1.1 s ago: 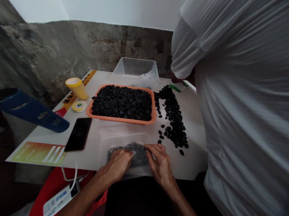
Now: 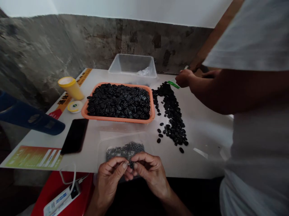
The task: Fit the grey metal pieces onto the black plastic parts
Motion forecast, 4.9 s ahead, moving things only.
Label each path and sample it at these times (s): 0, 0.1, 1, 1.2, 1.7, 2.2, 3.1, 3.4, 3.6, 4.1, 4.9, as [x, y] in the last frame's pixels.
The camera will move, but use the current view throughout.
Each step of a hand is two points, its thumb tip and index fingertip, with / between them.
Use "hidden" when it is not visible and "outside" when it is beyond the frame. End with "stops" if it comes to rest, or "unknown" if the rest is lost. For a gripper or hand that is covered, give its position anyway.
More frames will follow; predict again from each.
black oval plastic part: [132, 165] [132, 165] [128, 167] [128, 165] [126, 167] [127, 169] [126, 171] [126, 172] [126, 171] [126, 173] [127, 170]
small grey metal piece: [128, 164] [128, 164] [124, 166] [124, 166] [122, 168] [125, 170] stops
left hand: [128, 161]/[129, 163] [128, 162]/[129, 164] [123, 164]/[124, 165] [121, 165]/[123, 165] [119, 166]/[121, 166] [122, 170]/[124, 169] [121, 170]/[122, 169] [121, 170]/[123, 171] [121, 170]/[122, 170] [121, 171]/[123, 172] [123, 170]/[126, 170]
right hand: [133, 164]/[131, 161] [133, 164]/[131, 162] [130, 168]/[128, 166] [130, 166]/[130, 161] [128, 171]/[127, 165] [128, 169]/[127, 166] [127, 170]/[125, 169] [127, 171]/[125, 169] [127, 170]/[125, 169] [127, 172]/[124, 170] [128, 170]/[126, 166]

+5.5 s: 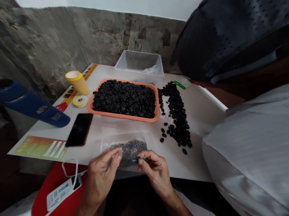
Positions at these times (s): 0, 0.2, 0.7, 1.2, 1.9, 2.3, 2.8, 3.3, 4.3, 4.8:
black oval plastic part: [138, 159] [141, 176] [164, 207] [149, 183] [137, 164] [132, 165] [131, 167] [128, 170] [125, 169] [123, 173]
black oval plastic cap: hidden hidden hidden hidden [126, 166] [124, 168] [124, 169] [125, 171] [121, 167] [122, 172]
small grey metal piece: [134, 160] [137, 179] [159, 210] [145, 185] [133, 165] [129, 167] hidden hidden hidden hidden
left hand: [121, 156]/[124, 151] [135, 146]/[141, 148] [173, 144]/[172, 145] [177, 137]/[177, 136] [126, 170]/[128, 159] [124, 170]/[123, 160] [125, 173]/[125, 162] [125, 174]/[126, 163] [121, 169]/[124, 160] [121, 173]/[125, 171]
right hand: [138, 161]/[137, 160] [142, 176]/[140, 175] [169, 211]/[163, 206] unknown

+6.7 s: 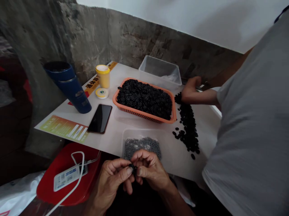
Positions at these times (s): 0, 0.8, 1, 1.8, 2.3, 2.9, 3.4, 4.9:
black oval plastic part: [133, 168] [132, 171] [132, 171] [134, 162] [138, 133] hidden hidden hidden
black oval plastic cap: [131, 167] [131, 170] [132, 170] [133, 162] [137, 133] hidden hidden hidden
left hand: [132, 166]/[136, 170] [133, 168]/[138, 179] [134, 169]/[140, 178] [132, 159]/[136, 163] [137, 131]/[137, 132] [126, 90]/[119, 84] [127, 87]/[125, 88] [154, 140]/[155, 141]
right hand: [137, 171]/[132, 161] [135, 172]/[129, 163] [134, 173]/[129, 164] [140, 156]/[133, 158] [164, 153]/[160, 155] [188, 144]/[184, 144] [192, 141]/[190, 138] [173, 152]/[168, 147]

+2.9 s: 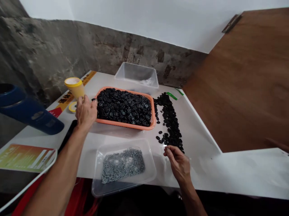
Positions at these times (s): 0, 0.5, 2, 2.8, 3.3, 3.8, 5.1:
black oval plastic part: hidden hidden [147, 162] [142, 164] [160, 149] hidden [163, 158]
small grey metal piece: hidden hidden hidden [138, 164] [131, 161] [133, 158] [138, 161]
left hand: [97, 102]/[90, 96] [99, 98]/[99, 99] [132, 151]/[135, 152] [139, 164]/[138, 162] [134, 161]/[132, 161] [136, 159]/[131, 157] [140, 161]/[136, 160]
right hand: [167, 149]/[165, 149] [174, 143]/[173, 140] [149, 163]/[145, 158] [144, 166]/[142, 162] [161, 152]/[157, 147] [169, 143]/[165, 143] [166, 157]/[163, 154]

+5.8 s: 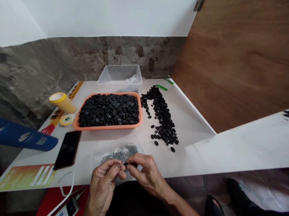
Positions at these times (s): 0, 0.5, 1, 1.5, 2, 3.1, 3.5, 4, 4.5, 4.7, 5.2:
clear plastic tub of grey metal pieces: [119, 155] [119, 155] [119, 155] [119, 155] [119, 155] [119, 155] [119, 155] [119, 155] [119, 155] [119, 155] [129, 157]
black oval plastic part: [126, 164] [126, 164] [126, 164] [126, 164] [125, 164] [126, 163] [128, 160] [125, 167] [131, 180] [139, 172] [153, 164]
small grey metal piece: [122, 164] [123, 164] [123, 165] [123, 166] [123, 165] [124, 165] [124, 162] [123, 166] [127, 181] hidden hidden
left hand: [121, 164]/[121, 162] [122, 164]/[122, 163] [122, 165]/[122, 164] [122, 166]/[122, 165] [122, 165]/[122, 165] [122, 165]/[124, 162] [121, 161]/[125, 159] [124, 166]/[127, 167] [117, 179]/[124, 172] [97, 176]/[95, 163] [109, 155]/[109, 145]
right hand: [127, 165]/[124, 168] [127, 165]/[128, 169] [126, 165]/[127, 169] [127, 164]/[128, 169] [127, 163]/[127, 168] [127, 162]/[128, 168] [128, 159]/[129, 165] [126, 167]/[129, 174] [131, 183]/[133, 184] [138, 175]/[140, 177] [152, 165]/[153, 168]

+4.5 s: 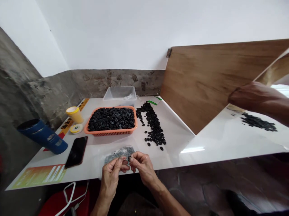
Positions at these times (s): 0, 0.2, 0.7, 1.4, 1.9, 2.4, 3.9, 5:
clear plastic tub of grey metal pieces: [119, 155] [119, 155] [127, 155] [136, 153] stops
black oval plastic part: [130, 158] [135, 155] [145, 152] [149, 145] [164, 140] [172, 148] [145, 139] [140, 142]
left hand: [121, 158]/[125, 158] [105, 163]/[102, 156] [111, 153]/[111, 147] [117, 118]/[119, 116] [132, 122]/[132, 120] [149, 134]/[148, 132] [140, 144]/[137, 140] [136, 149]/[136, 142]
right hand: [130, 157]/[131, 162] [135, 154]/[136, 159] [144, 151]/[145, 156] [149, 143]/[150, 149] [165, 139]/[165, 143] [172, 146]/[171, 151] [145, 137]/[146, 144] [140, 140]/[142, 147]

